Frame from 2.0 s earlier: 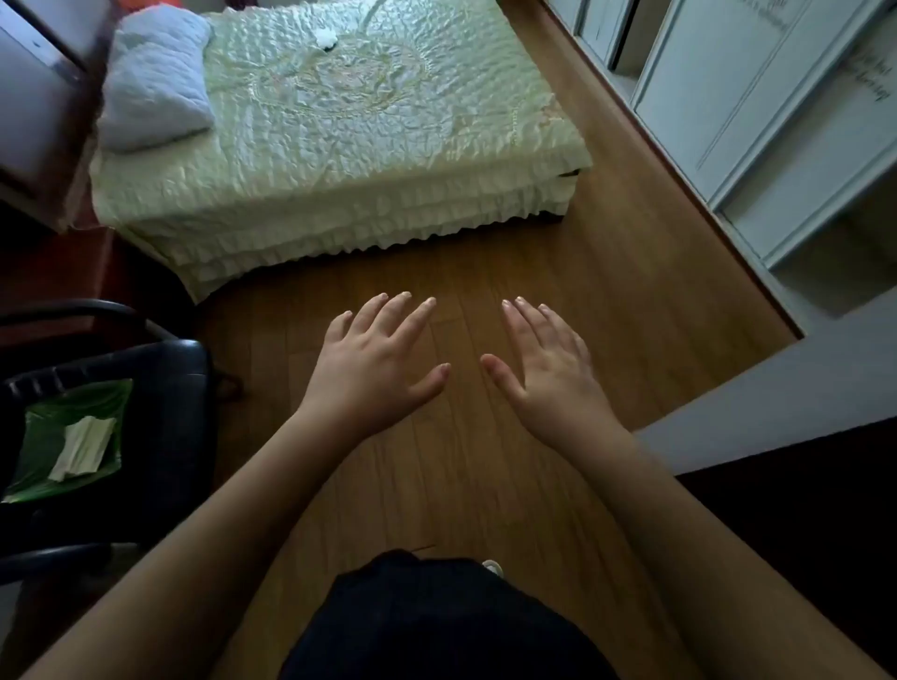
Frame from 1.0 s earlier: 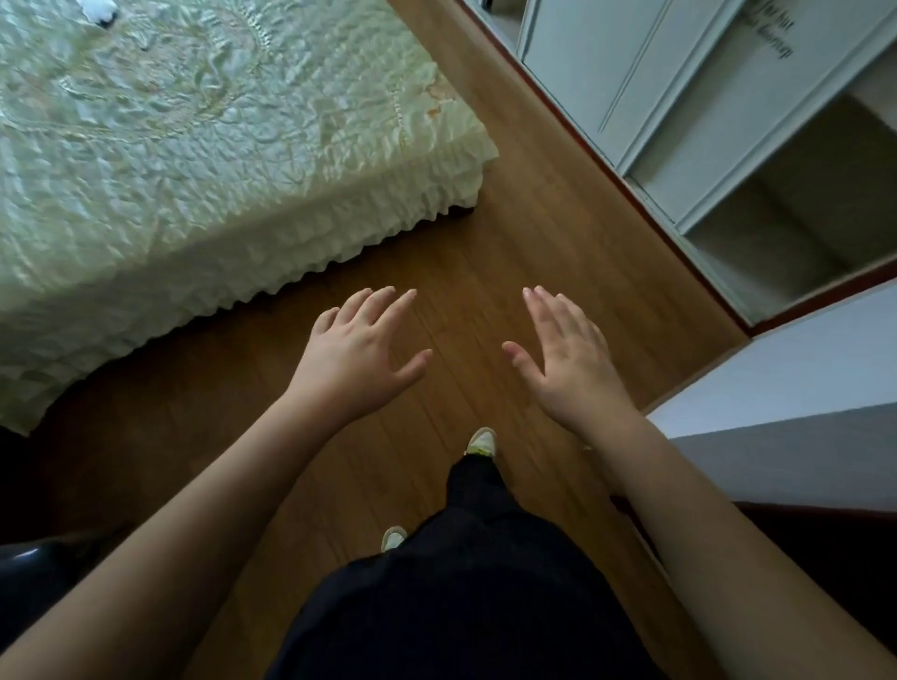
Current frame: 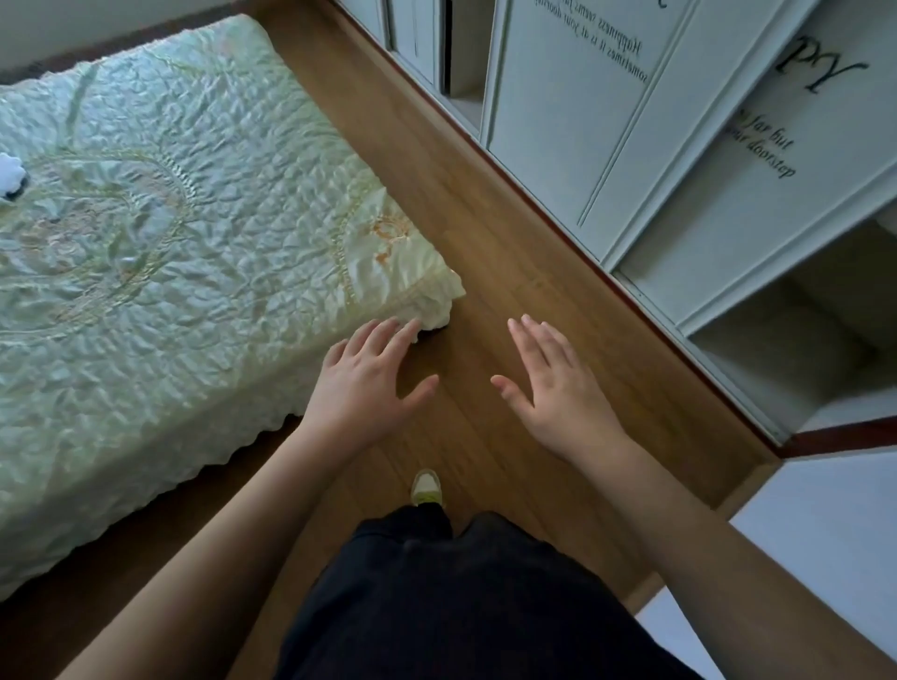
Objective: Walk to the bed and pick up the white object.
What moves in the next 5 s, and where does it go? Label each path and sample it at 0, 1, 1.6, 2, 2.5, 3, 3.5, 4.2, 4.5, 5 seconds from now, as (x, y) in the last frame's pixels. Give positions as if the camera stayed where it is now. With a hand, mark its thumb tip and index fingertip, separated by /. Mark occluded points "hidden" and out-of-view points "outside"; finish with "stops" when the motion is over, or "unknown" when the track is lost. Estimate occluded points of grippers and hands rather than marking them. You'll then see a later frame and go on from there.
left hand: (437, 371)/(414, 310) (551, 62)/(528, 32) outside outside outside outside outside outside outside outside
right hand: (496, 374)/(516, 317) (587, 64)/(590, 37) outside outside outside outside outside outside outside outside

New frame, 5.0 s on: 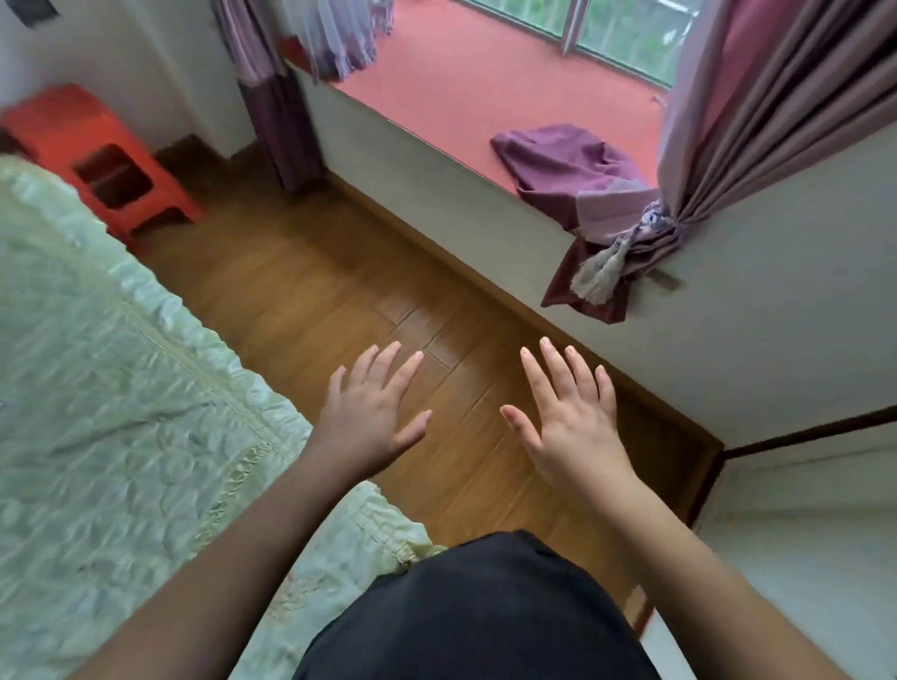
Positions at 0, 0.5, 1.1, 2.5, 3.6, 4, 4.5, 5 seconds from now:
left hand: (428, 407)/(416, 348) (373, 281)/(340, 250) (255, 272)/(207, 257) (9, 183)/outside outside outside (5, 397)/outside outside
right hand: (507, 400)/(529, 344) (445, 254)/(442, 219) (309, 215)/(292, 187) (11, 142)/outside outside outside outside outside

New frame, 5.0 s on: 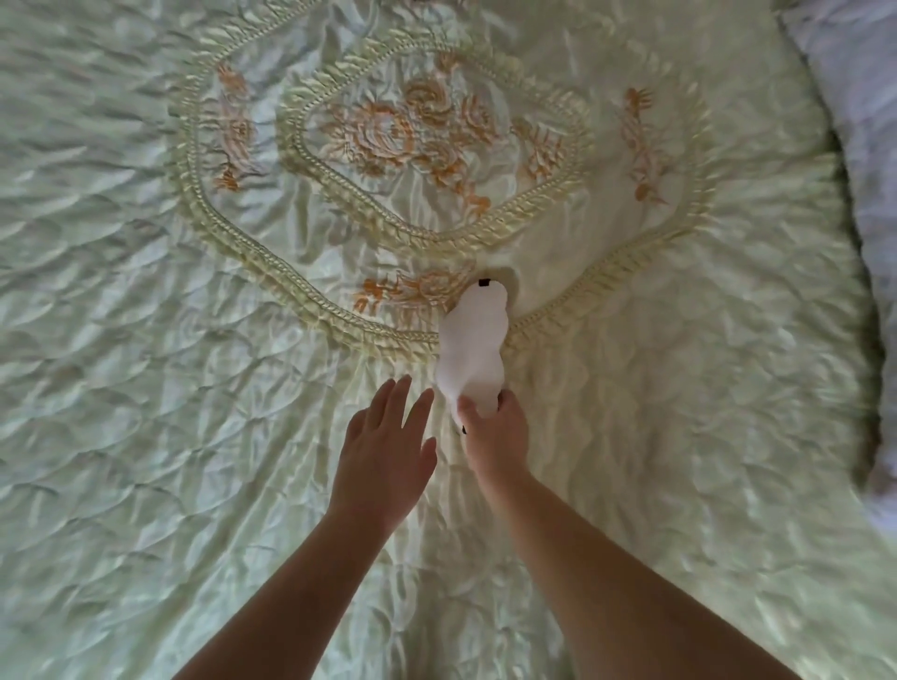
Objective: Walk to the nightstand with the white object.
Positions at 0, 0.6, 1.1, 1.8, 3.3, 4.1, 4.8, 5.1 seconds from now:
white eye mask with black strap: (472, 351) (550, 535) hidden hidden hidden hidden hidden hidden
left hand: (432, 437)/(423, 385) (569, 635)/(471, 431) unknown
right hand: (464, 398)/(475, 397) (551, 655)/(576, 628) unknown

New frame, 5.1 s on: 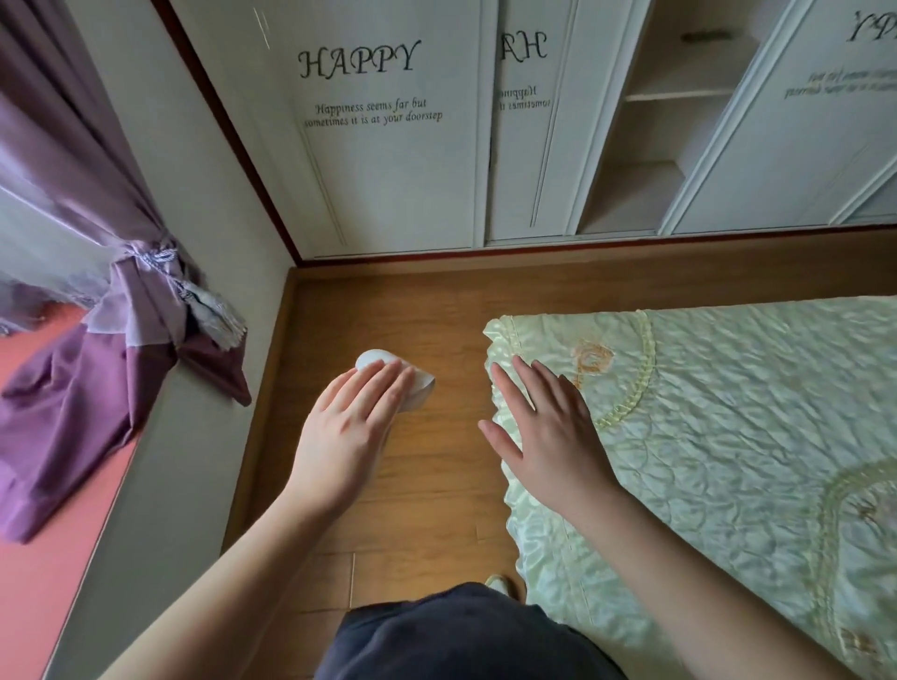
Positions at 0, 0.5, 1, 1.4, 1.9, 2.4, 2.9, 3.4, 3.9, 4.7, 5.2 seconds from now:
white eye mask with black strap: (397, 380) (385, 321) (329, 211) (350, 171) (418, 85) (499, 50) (585, 57) (731, 54) (830, 39) outside outside
left hand: (389, 419)/(404, 368) (381, 352)/(390, 309) (320, 233)/(330, 201) (340, 190)/(350, 162) (405, 93)/(417, 77) (486, 53)/(502, 46) (569, 61)/(588, 53) (708, 63)/(736, 49) (806, 48)/(836, 33) outside outside
right hand: (487, 417)/(499, 368) (474, 336)/(483, 306) (396, 228)/(416, 205) (410, 181)/(425, 160) (471, 102)/(491, 91) (516, 90)/(540, 88) (601, 73)/(629, 80) (732, 73)/(764, 73) (824, 57)/(858, 61) outside outside

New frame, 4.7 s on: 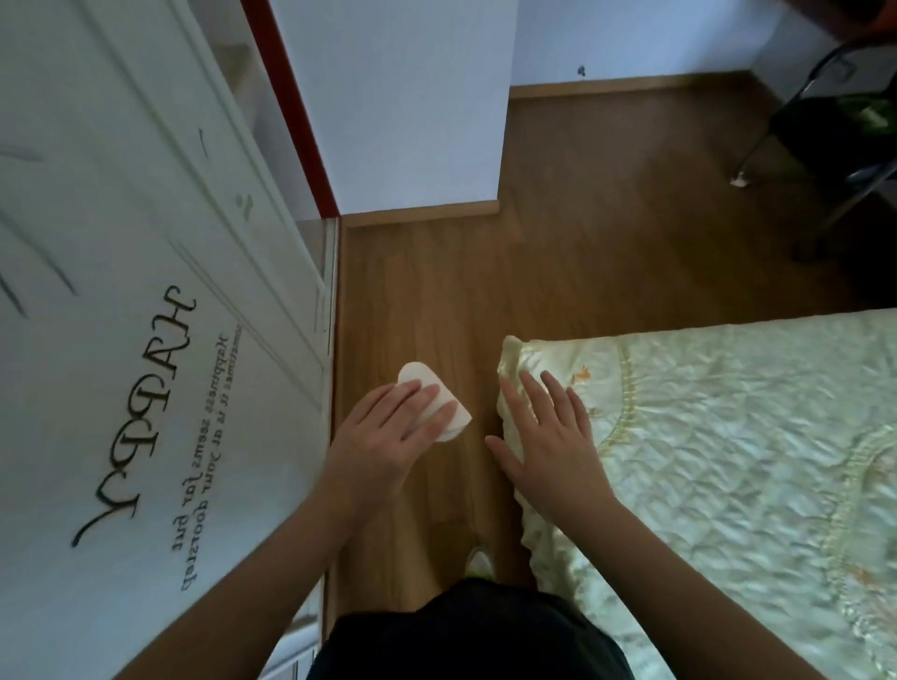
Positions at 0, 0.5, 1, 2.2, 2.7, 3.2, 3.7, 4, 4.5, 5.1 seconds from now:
white eye mask with black strap: (435, 401) (392, 270) (372, 153) (556, 55) (656, 38) (767, 43) (845, 50) outside outside outside
left hand: (422, 442)/(440, 395) (384, 299)/(391, 263) (365, 172)/(373, 146) (540, 70)/(560, 49) (640, 44)/(663, 35) (744, 49)/(774, 41) (824, 55)/(856, 46) outside outside outside
right hand: (489, 433)/(506, 376) (442, 286)/(448, 252) (402, 166)/(415, 142) (578, 67)/(602, 52) (664, 63)/(694, 57) (795, 63)/(830, 56) (867, 72)/outside outside outside outside

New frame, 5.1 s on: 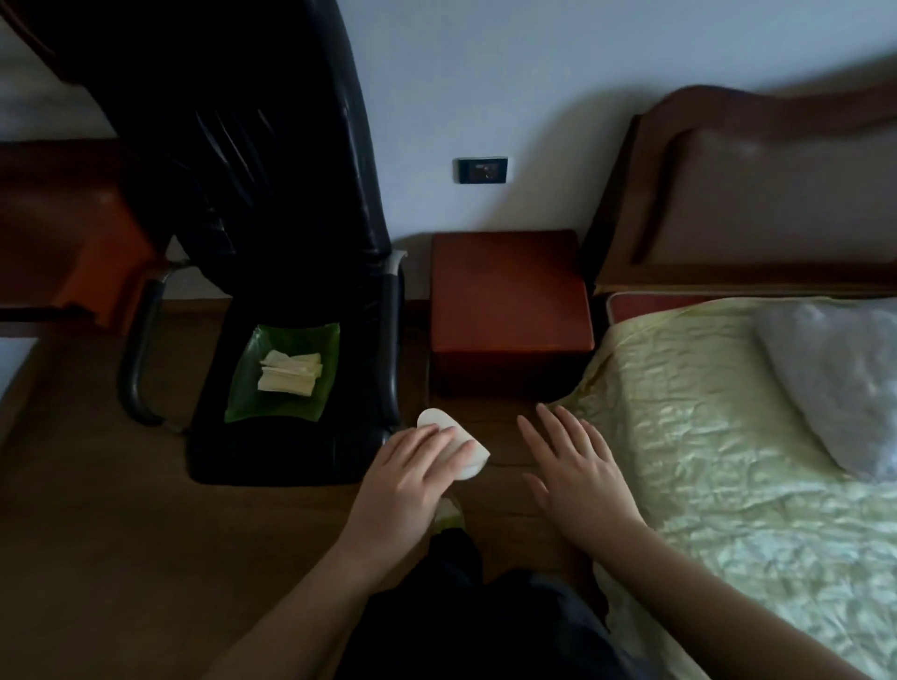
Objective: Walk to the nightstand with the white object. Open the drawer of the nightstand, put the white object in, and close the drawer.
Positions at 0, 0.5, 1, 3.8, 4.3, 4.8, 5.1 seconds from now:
white eye mask with black strap: (454, 443) (469, 292) (496, 322) (548, 369) (541, 357) (539, 345) (539, 345)
wooden nightstand drawer: (507, 366) hidden hidden (506, 385) (506, 379) (506, 373) (507, 365)
left hand: (443, 473)/(469, 443) (457, 329)/(475, 315) (495, 357)/(506, 347) (548, 390)/(547, 390) (546, 370)/(548, 379) (516, 383)/(521, 377) (507, 381)/(511, 378)
right hand: (530, 489)/(531, 425) (503, 384)/(510, 344) (502, 380)/(507, 369) (508, 419)/(509, 408) unknown

